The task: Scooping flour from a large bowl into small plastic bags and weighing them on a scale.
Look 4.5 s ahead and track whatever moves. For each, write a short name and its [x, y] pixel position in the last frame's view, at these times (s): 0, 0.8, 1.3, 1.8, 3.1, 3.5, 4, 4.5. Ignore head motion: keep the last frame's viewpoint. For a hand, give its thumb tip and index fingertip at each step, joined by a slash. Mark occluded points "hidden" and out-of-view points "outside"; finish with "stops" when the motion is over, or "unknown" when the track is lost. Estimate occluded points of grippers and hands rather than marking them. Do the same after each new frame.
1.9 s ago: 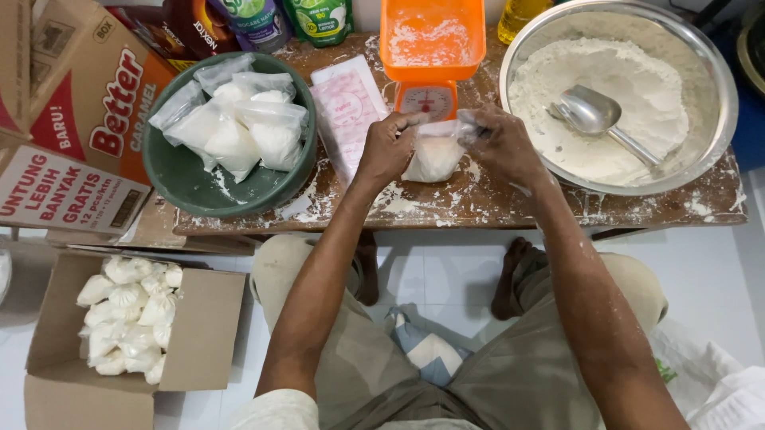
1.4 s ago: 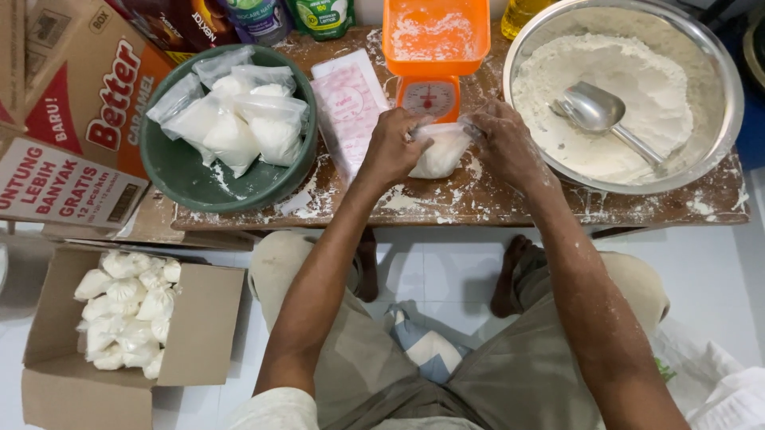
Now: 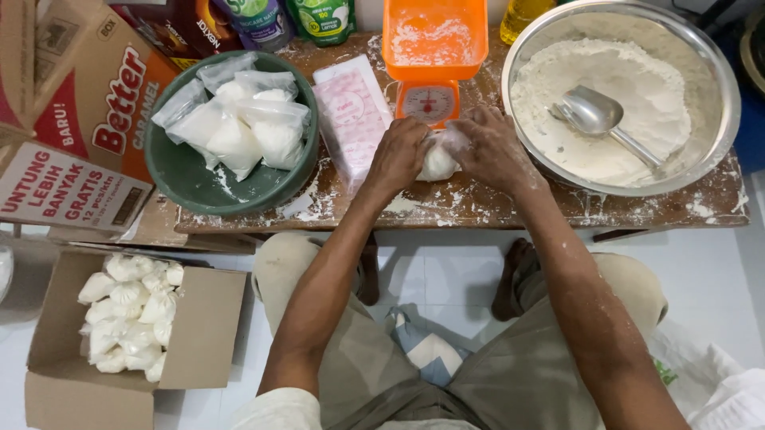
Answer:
small plastic bag filled with flour: [438, 161] [433, 158] [431, 154] [427, 155] [426, 158] [402, 161] [286, 174] [156, 193]
left hand: [432, 141]/[430, 143] [426, 133]/[417, 141] [426, 128]/[414, 144] [422, 131]/[412, 138] [411, 131]/[405, 140] [385, 126]/[378, 130] [264, 118]/[267, 126] [129, 154]/[125, 167]
right hand: [455, 142]/[450, 127] [461, 134]/[469, 138] [461, 133]/[463, 116] [457, 124]/[462, 132] [456, 130]/[460, 128] [436, 122]/[445, 119] [346, 97]/[361, 99] [211, 117]/[216, 114]

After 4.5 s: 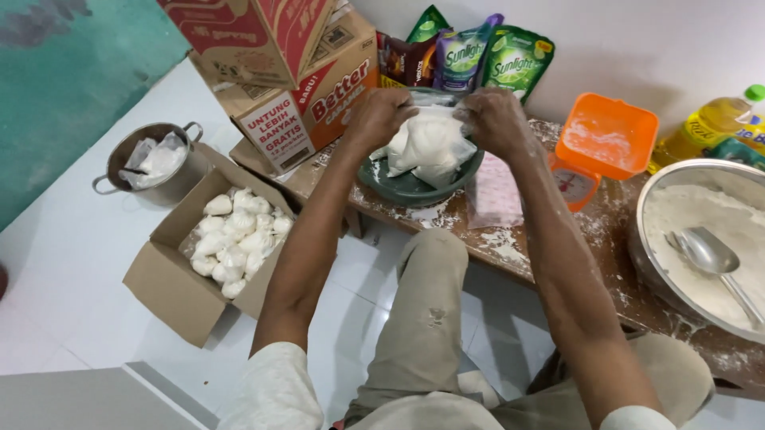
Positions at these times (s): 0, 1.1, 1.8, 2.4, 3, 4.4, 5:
small plastic bag filled with flour: [430, 137] [371, 150] stops
empty clear plastic bag: hidden hidden hidden hidden hidden [488, 182] [503, 179]
left hand: [413, 112]/[406, 118] [362, 127]/[361, 125] [355, 133]/[364, 120] [365, 116]/[374, 98] [469, 132]/[480, 124] [481, 171]/[478, 174] [493, 166]/[494, 168]
right hand: [459, 115]/[463, 114] [378, 149]/[381, 147] [372, 158]/[383, 153] [383, 154]/[404, 153] [469, 165]/[477, 160] [503, 213]/[507, 203] [522, 207]/[525, 209]

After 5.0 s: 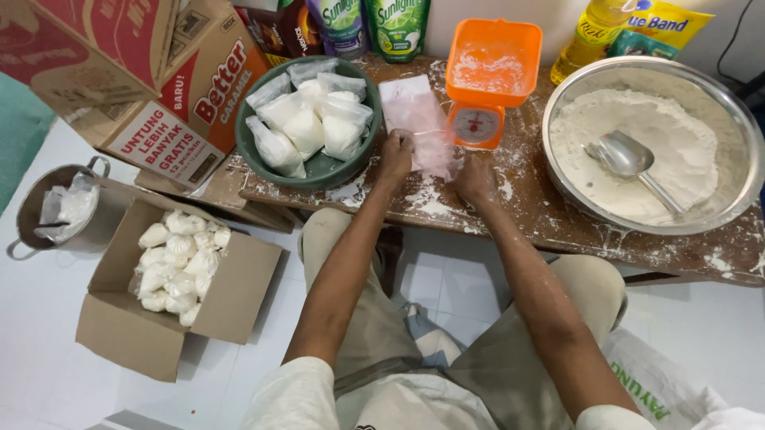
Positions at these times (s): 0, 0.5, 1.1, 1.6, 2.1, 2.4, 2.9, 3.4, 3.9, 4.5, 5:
empty clear plastic bag: [428, 146] [434, 135] [438, 151] [419, 103] [424, 104] [462, 132] [524, 144] [559, 147] [595, 147] [598, 142] [590, 136]
left hand: [412, 137]/[414, 138] [424, 133]/[424, 137] [433, 139]/[438, 144] [365, 96]/[375, 88] [371, 98]/[393, 88] [418, 111]/[435, 103] [476, 125]/[489, 119] [507, 128]/[494, 119] [519, 137]/[516, 136] [545, 137]/[534, 141] [535, 128]/[531, 122]
right hand: [456, 170]/[460, 169] [447, 161]/[457, 143] [446, 164]/[441, 155] [440, 163]/[447, 170] [459, 159]/[463, 147] [511, 136]/[500, 143] [580, 151]/[589, 154] [628, 152]/[642, 159] [691, 154]/[700, 153] [683, 141]/[694, 159] [674, 134]/[689, 155]

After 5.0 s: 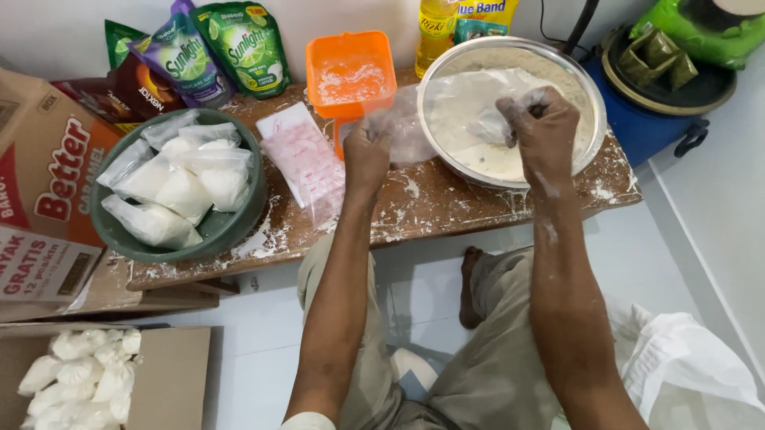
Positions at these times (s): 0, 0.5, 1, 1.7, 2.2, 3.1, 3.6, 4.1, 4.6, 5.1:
empty clear plastic bag: [440, 117] [436, 127] [425, 125] [364, 150] [358, 143] [368, 139] [370, 144] [376, 145] [366, 157] [380, 148]
left hand: [392, 123]/[389, 119] [450, 128]/[429, 102] [428, 123]/[416, 100] [372, 157]/[363, 137] [338, 145]/[332, 136] [357, 138]/[347, 131] [334, 124]/[335, 128] [369, 134]/[370, 151] [369, 145]/[359, 146] [362, 144]/[354, 142]
right hand: [502, 98]/[519, 112] [439, 123]/[455, 131] [415, 140]/[438, 144] [373, 151]/[390, 144] [383, 147]/[395, 135] [381, 127]/[394, 117] [396, 133]/[399, 145] [371, 139]/[394, 120] [387, 146]/[389, 140] [396, 132]/[398, 133]

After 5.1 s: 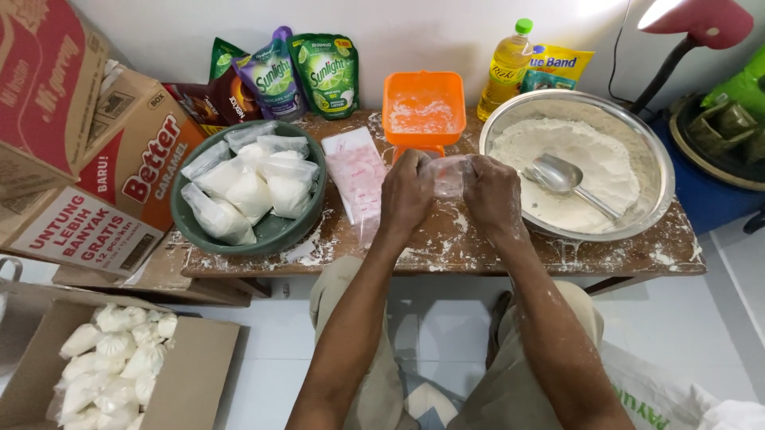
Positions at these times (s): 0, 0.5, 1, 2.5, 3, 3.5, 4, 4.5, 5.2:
left hand: [433, 170]/[425, 168] [436, 168]/[430, 165] [427, 159]/[420, 165] [442, 161]/[438, 173] [431, 171]/[429, 160] [439, 166]/[431, 173] [432, 165]/[434, 170] [427, 161]/[434, 170] [445, 175]/[438, 187]
right hand: [464, 164]/[465, 166] [460, 171]/[469, 159] [460, 162]/[464, 164] [461, 173]/[475, 145] [471, 161]/[473, 164] [464, 162]/[468, 162] [465, 164]/[468, 168] [474, 173]/[468, 183] [458, 171]/[456, 181]

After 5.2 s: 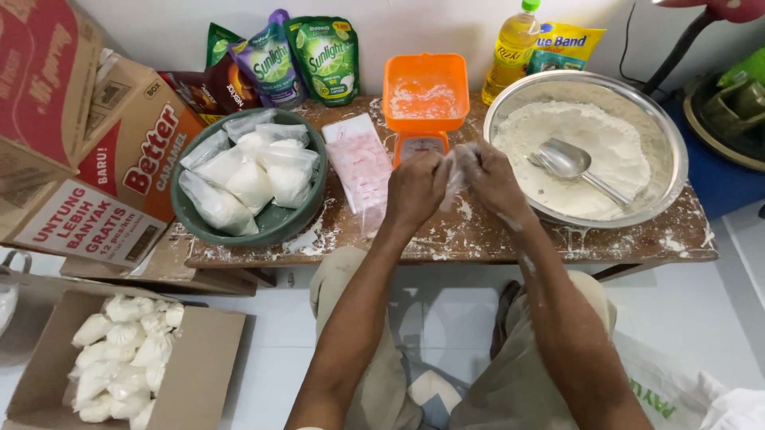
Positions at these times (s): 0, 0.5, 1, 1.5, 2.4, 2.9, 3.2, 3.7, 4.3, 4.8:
empty clear plastic bag: [454, 173] [448, 155] [455, 167] [456, 168] [455, 171] [453, 154] [497, 149] [604, 146] [582, 161] [557, 135]
left hand: [446, 161]/[439, 174] [443, 151]/[437, 165] [448, 162]/[439, 169] [438, 163]/[436, 168] [441, 165]/[436, 165] [436, 155]/[435, 140] [496, 141]/[493, 118] [606, 121]/[597, 120] [574, 143]/[565, 147] [542, 116]/[536, 119]
right hand: [460, 157]/[458, 167] [448, 167]/[462, 138] [463, 167]/[463, 140] [461, 151]/[461, 146] [457, 158]/[465, 142] [459, 144]/[475, 146] [505, 136]/[517, 137] [621, 143]/[627, 146] [624, 182]/[625, 165] [604, 184]/[610, 187]

